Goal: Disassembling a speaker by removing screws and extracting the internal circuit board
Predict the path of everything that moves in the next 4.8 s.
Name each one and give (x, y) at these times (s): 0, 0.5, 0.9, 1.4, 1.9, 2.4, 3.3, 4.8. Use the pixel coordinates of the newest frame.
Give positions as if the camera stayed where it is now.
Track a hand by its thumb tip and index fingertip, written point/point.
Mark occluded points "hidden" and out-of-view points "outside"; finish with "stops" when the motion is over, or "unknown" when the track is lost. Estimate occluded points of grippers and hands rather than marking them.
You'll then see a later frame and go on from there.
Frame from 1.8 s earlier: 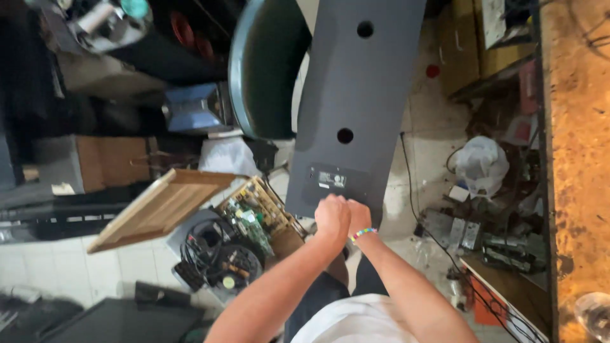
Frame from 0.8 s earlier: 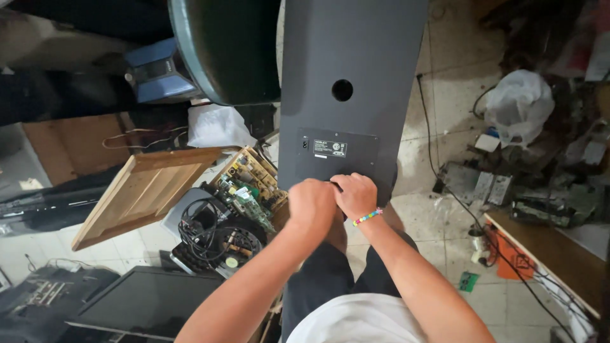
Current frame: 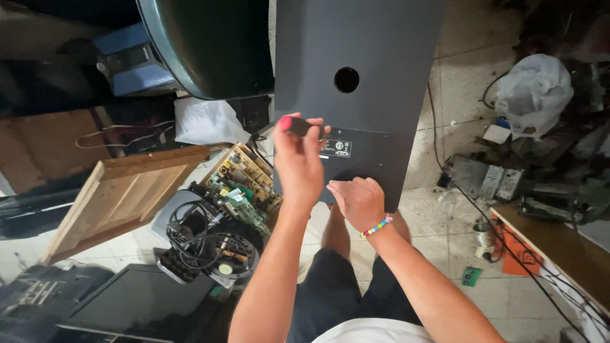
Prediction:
screwdriver with black handle and red cap: (303, 128) (308, 126) (331, 135) (330, 141) (336, 141) (328, 152) (327, 148) (327, 146)
left hand: (313, 130)/(298, 116) (317, 127)/(303, 117) (342, 140)/(339, 120) (333, 141)/(337, 127) (345, 144)/(334, 135) (334, 152)/(336, 134) (337, 149)/(339, 137) (338, 142)/(338, 138)
right hand: (333, 186)/(333, 186) (334, 186)/(334, 186) (338, 185)/(339, 194) (352, 167)/(348, 167) (331, 139)/(357, 157) (323, 166)/(322, 150) (322, 162)/(317, 145) (313, 150)/(306, 140)

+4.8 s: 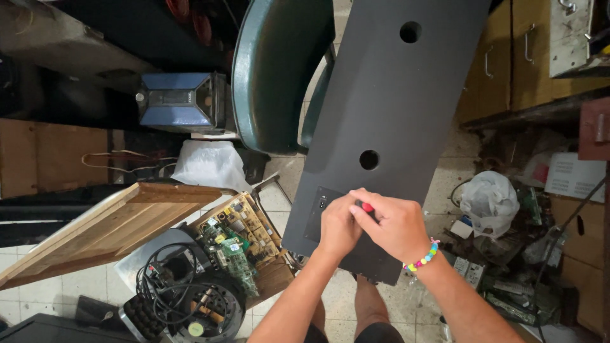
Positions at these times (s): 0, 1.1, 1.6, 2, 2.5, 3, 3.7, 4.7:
screwdriver with black handle and red cap: (362, 206) (362, 206) (363, 207) (362, 206) (361, 206) (337, 207) (352, 216) (388, 189)
left hand: (365, 204)/(367, 201) (357, 206)/(360, 206) (354, 206)/(356, 210) (357, 204)/(359, 206) (355, 204)/(355, 210) (358, 202)/(352, 205) (372, 231)/(373, 228) (403, 204)/(398, 203)
right hand: (356, 206)/(352, 196) (356, 207)/(350, 196) (355, 207)/(349, 199) (354, 206)/(350, 197) (354, 207)/(349, 198) (373, 199)/(367, 188) (410, 188)/(404, 184) (408, 194)/(417, 203)

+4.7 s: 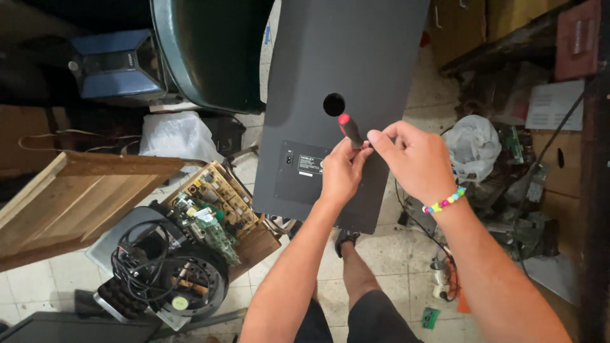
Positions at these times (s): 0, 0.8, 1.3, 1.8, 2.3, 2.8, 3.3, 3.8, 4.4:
screwdriver with black handle and red cap: (355, 135) (368, 144) (365, 143) (380, 161) (373, 163) (384, 167) stops
left hand: (372, 149)/(367, 149) (371, 159)/(372, 157) (372, 155)/(372, 154) (371, 161)/(372, 160) (370, 165)/(366, 166) (368, 173)/(368, 174) (379, 164)/(372, 169) (372, 172)/(378, 161) (370, 177)/(385, 160)
right hand: (371, 133)/(383, 144) (374, 145)/(403, 162) (374, 141)/(405, 157) (371, 159)/(408, 181) (379, 180)/(393, 175) (379, 172)/(414, 180) (379, 176)/(424, 173) (395, 186)/(398, 160) (396, 186)/(397, 161)

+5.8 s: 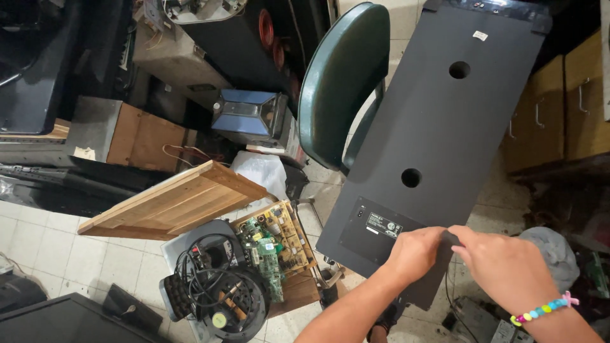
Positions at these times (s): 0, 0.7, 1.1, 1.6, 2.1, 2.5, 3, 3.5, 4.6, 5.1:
screwdriver with black handle and red cap: (449, 238) (444, 230) (445, 222) (446, 227) (443, 223) (435, 224) (440, 222) (442, 229) (381, 223) (407, 243)
left hand: (430, 245)/(445, 234) (428, 244)/(445, 227) (436, 227)/(426, 235) (432, 232)/(437, 231) (431, 231)/(432, 235) (430, 231)/(432, 233) (432, 231)/(434, 233) (429, 231)/(433, 233) (414, 235)/(410, 236) (427, 248)/(425, 248)
right hand: (460, 254)/(462, 239) (457, 243)/(451, 222) (448, 225)/(475, 240) (438, 227)/(450, 210) (446, 223)/(445, 216) (438, 230)/(440, 221) (445, 224)/(442, 213) (444, 230)/(441, 224) (428, 225)/(434, 238) (432, 226)/(434, 236)

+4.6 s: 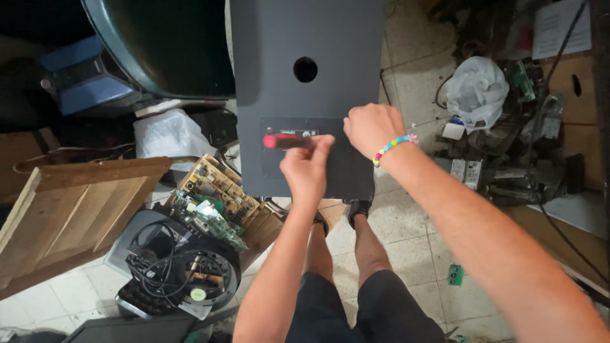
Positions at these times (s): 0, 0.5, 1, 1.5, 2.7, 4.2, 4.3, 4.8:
screwdriver with black handle and red cap: (294, 142) (328, 150) (337, 150) (349, 155) (346, 155) (351, 161) (350, 160) hidden
left hand: (332, 139)/(328, 141) (349, 147)/(348, 146) (349, 152)/(344, 150) (346, 158)/(347, 155) (349, 155)/(349, 150) (354, 159)/(350, 153) (353, 157)/(347, 154) (345, 163)/(347, 171)
right hand: (346, 119)/(359, 129) (351, 118)/(356, 127) (351, 118)/(356, 128) (343, 122)/(356, 130) (400, 109)/(391, 106) (335, 177)/(375, 177) (344, 168)/(376, 179) (350, 173)/(349, 170)

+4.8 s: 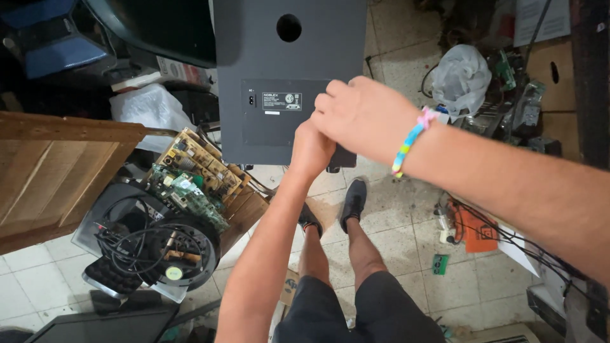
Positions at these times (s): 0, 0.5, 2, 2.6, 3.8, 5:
screwdriver with black handle and red cap: hidden hidden (332, 122) (339, 110) (338, 113) (343, 114)
left hand: (331, 126)/(332, 134) (326, 124)/(325, 127) (335, 132)/(338, 112) (339, 119)/(337, 112) (338, 114)/(334, 120) (341, 126)/(341, 107)
right hand: (335, 124)/(334, 121) (345, 125)/(338, 131) (326, 136)/(307, 111) (332, 123)/(330, 85) (335, 110)/(332, 98) (332, 119)/(322, 87)

